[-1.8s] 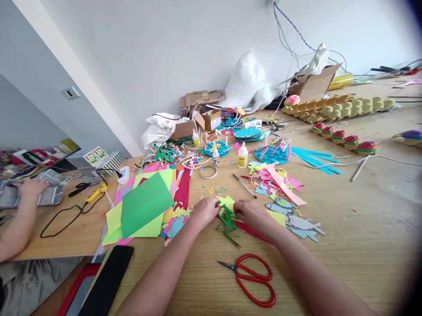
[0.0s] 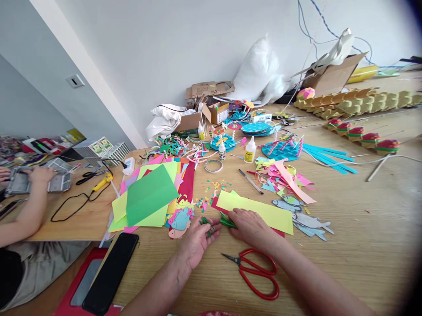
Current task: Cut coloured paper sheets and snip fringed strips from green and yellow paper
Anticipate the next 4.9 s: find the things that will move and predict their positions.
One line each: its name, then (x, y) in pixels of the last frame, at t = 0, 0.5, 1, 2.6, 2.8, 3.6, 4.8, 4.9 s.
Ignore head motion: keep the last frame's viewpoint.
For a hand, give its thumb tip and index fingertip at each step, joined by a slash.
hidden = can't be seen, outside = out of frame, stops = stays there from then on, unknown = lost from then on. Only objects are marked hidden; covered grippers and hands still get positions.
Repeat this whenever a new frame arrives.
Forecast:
bunch of green paper strips: (223, 222) (228, 213) (225, 216) hidden (205, 161) (201, 169) stops
long yellow paper sheet: (257, 211) (257, 211) (257, 211) (257, 211) (257, 211) (257, 211) (245, 207) (245, 208)
left hand: (213, 224)/(210, 222) (213, 216)/(213, 216) (220, 203)/(226, 206) unknown
right hand: (234, 226)/(230, 222) (234, 216)/(235, 221) (228, 220)/(225, 216) (230, 210)/(228, 217) (230, 211)/(228, 219) (230, 211)/(229, 218) (251, 212)/(248, 201) (250, 213)/(249, 202)

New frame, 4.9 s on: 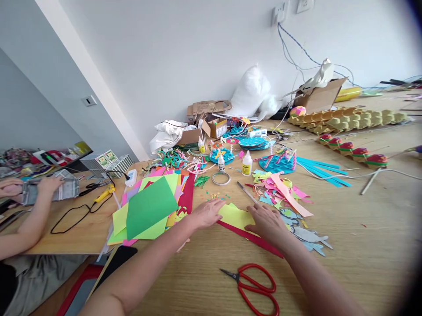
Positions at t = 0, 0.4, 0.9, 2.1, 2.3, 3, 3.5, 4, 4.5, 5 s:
long yellow paper sheet: (243, 220) (247, 224) (244, 222) (218, 213) (217, 215) (224, 224) (222, 225) (223, 226) (220, 221) (223, 223)
left hand: (220, 215)/(227, 203) (222, 211)/(226, 195) (219, 206)/(222, 196) (209, 208)/(221, 204) (210, 211)/(219, 201) (219, 216)/(222, 210) (215, 214)/(215, 201) (215, 216)/(217, 207) (212, 211)/(212, 202) (214, 214)/(216, 204)
right hand: (249, 226)/(247, 215) (253, 220)/(249, 216) (241, 208)/(246, 212) (223, 221)/(222, 225) (221, 219)/(220, 224) (225, 211)/(222, 212) (224, 213)/(225, 216) (223, 211)/(225, 217) (220, 220)/(217, 215) (222, 212)/(223, 216)

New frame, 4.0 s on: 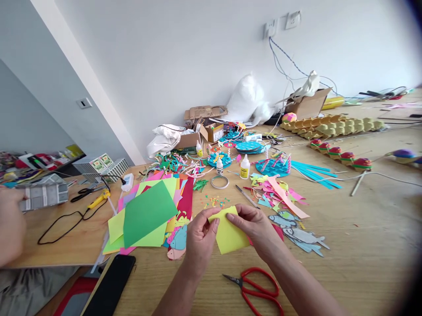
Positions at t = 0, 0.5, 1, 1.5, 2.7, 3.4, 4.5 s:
long yellow paper sheet: (228, 230) (224, 225) (227, 227) (226, 228) (222, 213) (214, 213) (209, 213)
left hand: (219, 220)/(220, 211) (215, 215)/(215, 206) (217, 218)/(219, 208) (221, 219)/(220, 208) (205, 207)/(205, 214) (198, 209)/(198, 218) (191, 209)/(191, 215)
right hand: (228, 215)/(229, 221) (224, 224)/(220, 219) (225, 216)/(225, 220) (222, 219)/(225, 224) (226, 219)/(222, 204) (229, 213)/(226, 216) (225, 223)/(230, 232)

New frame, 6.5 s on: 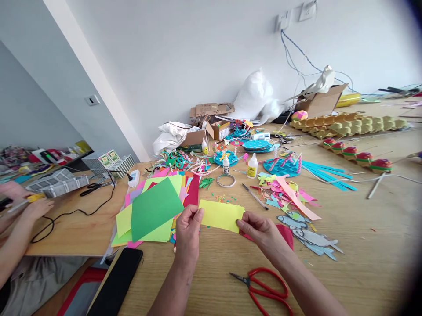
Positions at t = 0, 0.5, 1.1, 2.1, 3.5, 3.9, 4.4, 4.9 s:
long yellow paper sheet: (221, 216) (222, 217) (227, 224) (235, 224) (240, 216) (235, 215) (231, 217) (230, 221)
left hand: (201, 209)/(202, 217) (203, 211)/(202, 219) (229, 222)/(231, 212) (215, 207)/(214, 211) (208, 209)/(209, 197) (226, 216)/(225, 210) (232, 224)/(228, 220) (228, 226)/(223, 223)
right hand: (237, 220)/(244, 232) (240, 218)/(245, 229) (236, 217)/(237, 226) (245, 218)/(247, 227) (261, 216)/(265, 222) (255, 216)/(260, 223) (235, 225)/(238, 232) (233, 225)/(235, 229)

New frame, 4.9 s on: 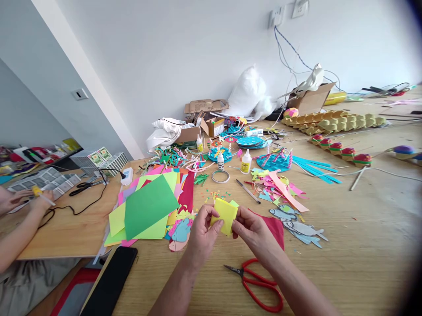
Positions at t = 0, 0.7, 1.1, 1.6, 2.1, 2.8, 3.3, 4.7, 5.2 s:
long yellow paper sheet: (224, 216) (226, 230) (223, 221) (223, 217) (223, 226) (226, 228) (227, 230) (222, 211) (226, 215)
left hand: (222, 220)/(217, 218) (225, 221)/(229, 209) (214, 211)/(217, 200) (213, 212)/(212, 200) (216, 218)/(221, 211) (220, 219)/(226, 216) (223, 222)/(228, 217) (232, 215)/(227, 208) (218, 212)/(221, 219)
right hand: (227, 219)/(229, 223) (231, 225)/(237, 235) (228, 217)/(228, 221) (229, 215)/(232, 224) (229, 221)/(237, 231) (229, 221)/(231, 226) (228, 219)/(229, 225) (230, 213)/(232, 219) (230, 213)/(232, 218)

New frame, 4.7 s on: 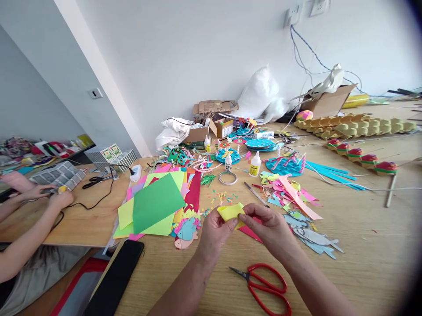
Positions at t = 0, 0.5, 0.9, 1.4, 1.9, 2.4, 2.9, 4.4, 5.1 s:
long yellow paper sheet: (231, 212) (235, 217) (233, 217) (234, 215) (237, 212) (235, 217) (236, 224) (225, 226) (234, 239)
left hand: (241, 217)/(235, 210) (227, 213)/(229, 221) (217, 207)/(222, 218) (226, 215)/(226, 229) (229, 220)/(228, 233) (226, 219)/(226, 230) (222, 213)/(216, 227) (222, 223)/(227, 222) (226, 244)/(230, 245)
right hand: (239, 214)/(241, 221) (239, 215)/(240, 220) (238, 215)/(240, 220) (239, 213)/(242, 218) (241, 211)/(245, 216) (239, 215)/(245, 221) (239, 220)/(247, 227) (229, 234)/(227, 228) (231, 249)/(227, 251)

